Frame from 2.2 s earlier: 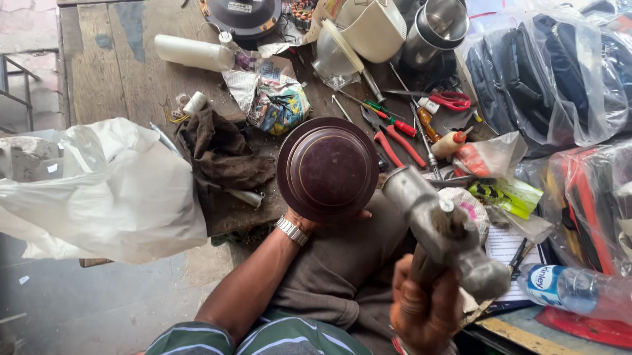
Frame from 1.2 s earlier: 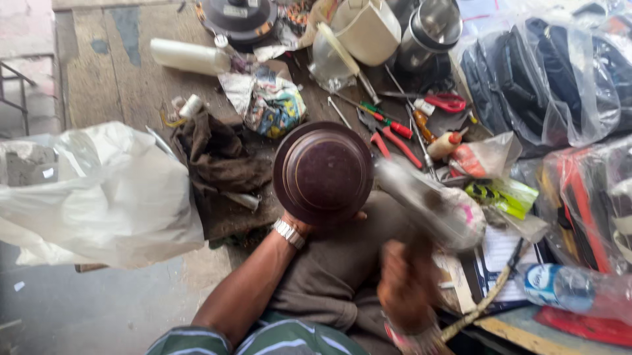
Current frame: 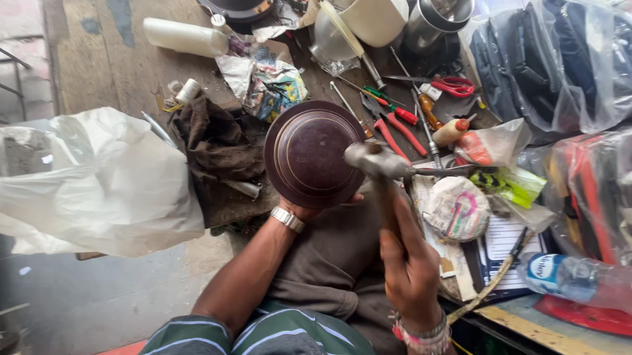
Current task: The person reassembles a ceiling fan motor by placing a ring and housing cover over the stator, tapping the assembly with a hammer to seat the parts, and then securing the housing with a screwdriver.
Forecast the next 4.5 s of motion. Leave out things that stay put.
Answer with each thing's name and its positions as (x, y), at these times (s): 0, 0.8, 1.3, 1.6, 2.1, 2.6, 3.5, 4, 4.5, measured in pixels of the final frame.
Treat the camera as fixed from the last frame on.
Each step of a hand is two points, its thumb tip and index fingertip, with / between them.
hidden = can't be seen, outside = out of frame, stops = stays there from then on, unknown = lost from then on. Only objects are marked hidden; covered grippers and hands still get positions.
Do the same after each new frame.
maroon ceiling fan motor: (315, 155) (325, 168) (326, 165) (330, 169) (326, 166) (321, 166) (319, 166) (325, 154) (325, 161)
ball-peen hammer with wooden handle: (387, 199) (358, 200) (352, 197) (359, 193) (363, 191) (367, 189) (360, 205) (369, 191) (410, 210)
left hand: (348, 197)/(348, 152) (347, 190)/(348, 153) (343, 186)/(344, 152) (343, 181)/(347, 150) (318, 157)/(344, 147) (346, 186)/(344, 148) (310, 168)/(329, 145) (342, 201)/(342, 157) (345, 190)/(350, 152)
right hand: (387, 242)/(404, 207) (360, 224)/(374, 190) (363, 231)/(373, 195) (366, 225)/(381, 192) (365, 222)/(377, 188) (373, 220)/(383, 186) (366, 233)/(376, 200) (374, 239)/(387, 207) (402, 247)/(424, 215)

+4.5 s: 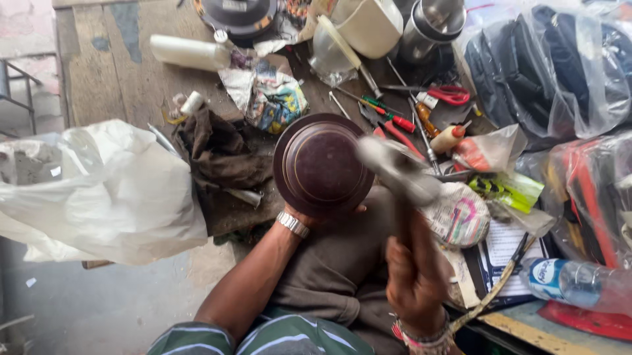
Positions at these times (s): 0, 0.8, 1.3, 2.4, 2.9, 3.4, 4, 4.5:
maroon ceiling fan motor: (324, 165) (315, 158) (322, 152) (329, 155) stops
ball-peen hammer with wooden handle: (407, 212) (380, 184) (428, 167) (438, 170) stops
left hand: (343, 193)/(348, 157) (283, 162)/(325, 139) (297, 156)/(322, 139) (297, 136)/(289, 137) (303, 128)/(302, 127) (302, 132)/(303, 119) (299, 128)/(303, 126) (292, 132)/(300, 131)
right hand: (399, 247)/(419, 216) (381, 210)/(391, 183) (413, 179)/(424, 157) (365, 149)/(370, 138) (369, 143)/(365, 139) (368, 141)/(367, 140) (373, 140)/(365, 138) (364, 140)/(359, 142)

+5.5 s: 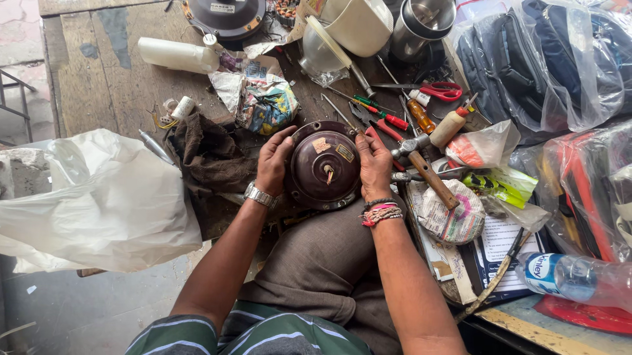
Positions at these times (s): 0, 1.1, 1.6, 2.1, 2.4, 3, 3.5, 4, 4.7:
small green-handled screwdriver: (366, 102) (366, 102) (368, 99) (404, 143) (390, 158) (377, 154) (376, 171) (375, 191) (398, 97)
left hand: (289, 140)/(296, 129) (297, 135)/(297, 123) stops
right hand: (359, 137)/(354, 138) (393, 117)/(393, 109) (369, 104)/(375, 93) (396, 144)/(419, 123) (382, 159)/(395, 139) (367, 162)/(376, 146) (360, 192)/(360, 187) (368, 193)/(370, 172) (362, 144)/(367, 133)

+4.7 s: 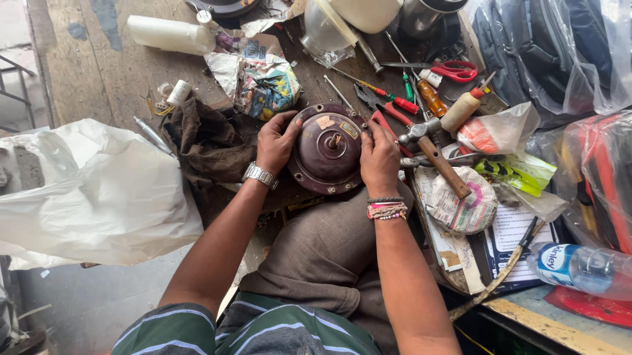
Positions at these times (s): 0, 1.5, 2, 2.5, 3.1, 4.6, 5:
maroon ceiling fan motor: (328, 149) (328, 153) (334, 156) (343, 156) (351, 156) (347, 156) (350, 147)
left hand: (300, 121)/(297, 113) (304, 119)/(304, 117) (309, 123)/(307, 118) (320, 129)/(318, 121) (333, 155)/(337, 132) (333, 157)/(324, 132) (339, 154)/(331, 120)
right hand: (365, 133)/(371, 122) (365, 125)/(359, 123) (370, 135)/(368, 123) (377, 135)/(374, 126) (376, 164)/(381, 144) (386, 159)/(386, 142) (389, 149)/(399, 133)

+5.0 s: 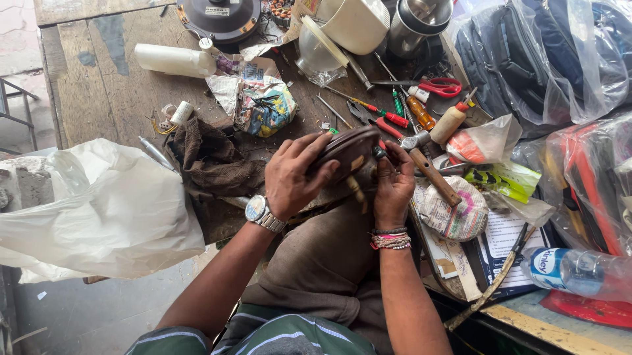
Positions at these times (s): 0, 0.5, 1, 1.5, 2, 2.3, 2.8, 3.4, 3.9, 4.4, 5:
maroon ceiling fan motor: (345, 160) (342, 147) (338, 149) (338, 145) (332, 138) (331, 138) (326, 133) (343, 137) stops
long screwdriver with amber and black handle: (350, 126) (350, 126) (350, 126) (350, 126) (350, 126) (350, 126) (350, 126) (386, 173) (419, 216) (368, 214) (365, 218)
left hand: (333, 166)/(325, 134) (352, 160)/(336, 101) (346, 175)/(344, 101) (343, 168)/(341, 95) (338, 156)/(333, 84) (338, 156)/(333, 85) (323, 130)/(327, 79) (341, 141)/(340, 105) (346, 140)/(346, 106) (343, 140)/(347, 107) (348, 148)/(353, 112)
right hand: (382, 160)/(391, 146) (375, 156)/(386, 137) (373, 155)/(384, 137) (376, 154)/(396, 137) (344, 120)/(346, 118) (341, 117)/(343, 115) (403, 112)/(406, 109) (362, 148)/(371, 135) (413, 216)/(421, 199) (381, 228)/(379, 209) (388, 227)/(374, 213)

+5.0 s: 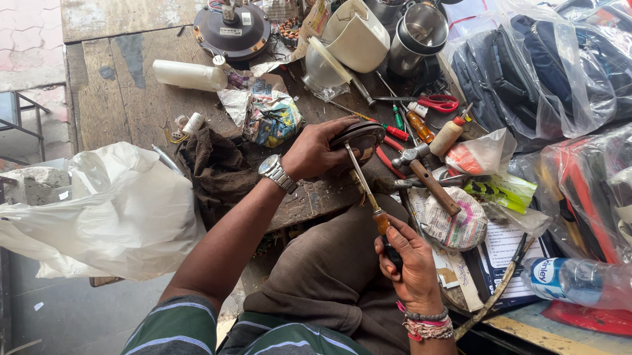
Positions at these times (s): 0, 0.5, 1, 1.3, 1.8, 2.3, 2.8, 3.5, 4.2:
long screwdriver with amber and black handle: (375, 207) (378, 207) (382, 206) (383, 210) (380, 216) (382, 215) (378, 212) (388, 214) (388, 214)
left hand: (355, 154)/(360, 121) (353, 152)/(359, 123) (353, 154)/(360, 125) (354, 156)/(361, 128) (356, 159)/(363, 129) (356, 160)/(363, 130) (354, 159)/(360, 130) (353, 161)/(361, 130) (346, 177)/(361, 128)
right hand: (394, 229)/(380, 217) (403, 231)/(383, 212) (392, 239)/(407, 208) (408, 231)/(389, 215) (403, 236)/(385, 215) (407, 227)/(384, 211) (396, 232)/(398, 210) (387, 236)/(411, 213) (382, 235)/(399, 219)

